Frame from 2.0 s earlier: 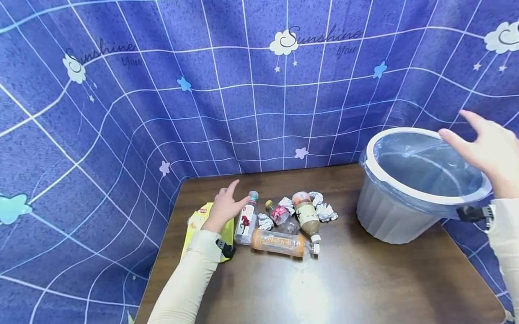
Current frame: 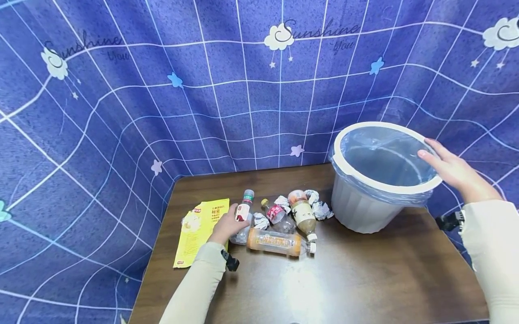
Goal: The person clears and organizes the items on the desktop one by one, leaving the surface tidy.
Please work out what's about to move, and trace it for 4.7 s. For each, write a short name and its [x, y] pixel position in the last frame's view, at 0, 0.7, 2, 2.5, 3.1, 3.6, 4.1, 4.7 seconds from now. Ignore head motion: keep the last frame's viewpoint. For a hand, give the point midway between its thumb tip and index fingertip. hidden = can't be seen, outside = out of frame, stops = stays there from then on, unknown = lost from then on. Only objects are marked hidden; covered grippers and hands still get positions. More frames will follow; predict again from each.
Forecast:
clear bottle with green neck band and white-red label: [242, 218] [242, 215] [248, 186] [255, 175] [261, 170] [265, 167] [272, 161] [290, 148]
left hand: [237, 213] [236, 209] [240, 182] [246, 172] [252, 164] [255, 160] [262, 153] [278, 138]
right hand: [421, 144] [410, 142] stops

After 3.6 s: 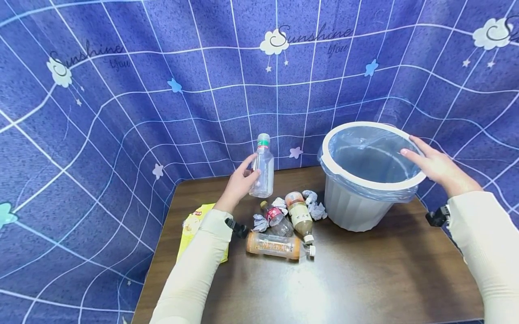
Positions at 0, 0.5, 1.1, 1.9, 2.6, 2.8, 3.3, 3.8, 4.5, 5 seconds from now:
clear bottle with green neck band and white-red label: [262, 168] [269, 162] [285, 149] [318, 130] [349, 132] [357, 150] hidden hidden hidden hidden
left hand: [253, 162] [259, 154] [275, 139] [307, 119] [337, 122] [334, 123] [315, 128] [284, 143] [254, 177] [240, 201]

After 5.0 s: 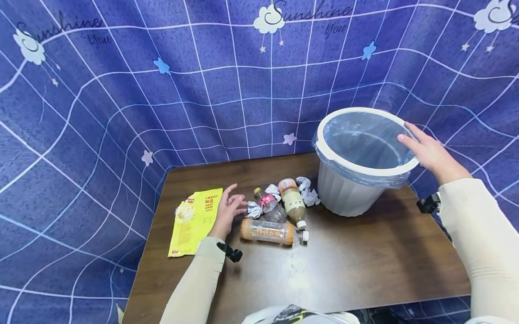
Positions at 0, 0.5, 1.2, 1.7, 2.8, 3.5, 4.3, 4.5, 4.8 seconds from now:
clear bottle with orange label: [272, 232] [272, 232] [274, 234] [271, 230] [266, 202] [263, 182] [265, 156] [270, 150] [280, 142]
left hand: [234, 189] [240, 208] [252, 227] [249, 227] [242, 199] [235, 183] [234, 162] [240, 156] [250, 148]

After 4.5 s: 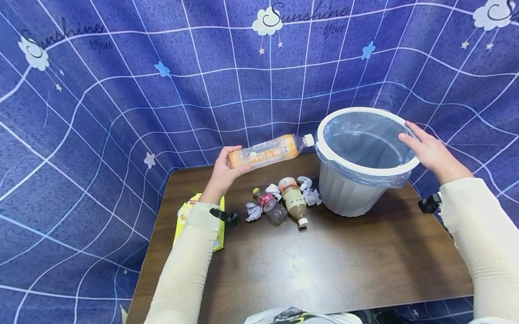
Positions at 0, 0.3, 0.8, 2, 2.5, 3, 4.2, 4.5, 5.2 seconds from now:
clear bottle with orange label: [269, 151] [279, 143] [304, 137] [338, 150] stops
small clear bottle with red label and yellow cap: [270, 206] [270, 206] [270, 206] [270, 206] [270, 206] [270, 206] [272, 207] [271, 207] [267, 191]
left hand: [240, 157] [250, 149] [272, 140] [291, 133] [284, 148] [267, 166] [263, 195] [262, 195] [255, 180]

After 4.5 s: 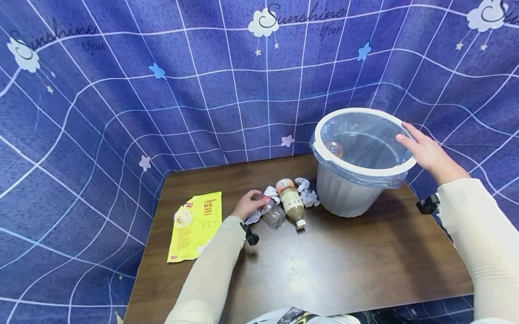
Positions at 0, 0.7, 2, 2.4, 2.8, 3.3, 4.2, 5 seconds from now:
small clear bottle with red label and yellow cap: [269, 210] [265, 193] [266, 173] [269, 166] [272, 155] [288, 142] [327, 130] [375, 167]
left hand: [260, 197] [253, 182] [252, 160] [254, 151] [257, 140] [269, 125] [306, 112] [311, 111]

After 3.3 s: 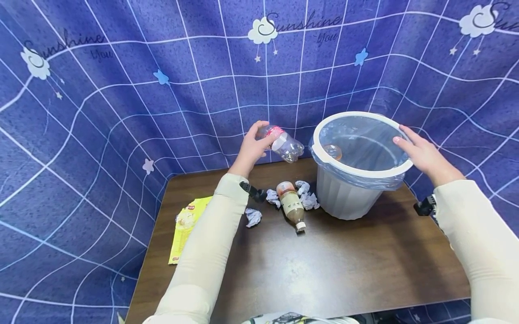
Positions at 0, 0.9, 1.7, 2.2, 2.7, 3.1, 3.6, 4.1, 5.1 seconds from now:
small clear bottle with red label and yellow cap: [283, 143] [319, 131] [363, 165] [363, 165] hidden hidden hidden hidden hidden
brownish bottle with cream label and white cap: [291, 205] [291, 205] [291, 205] [291, 205] [291, 205] [291, 205] [291, 204] [291, 204] [288, 194]
left hand: [268, 128] [304, 116] [309, 114] [290, 137] [286, 165] [285, 185] [287, 196] [288, 195] [285, 190]

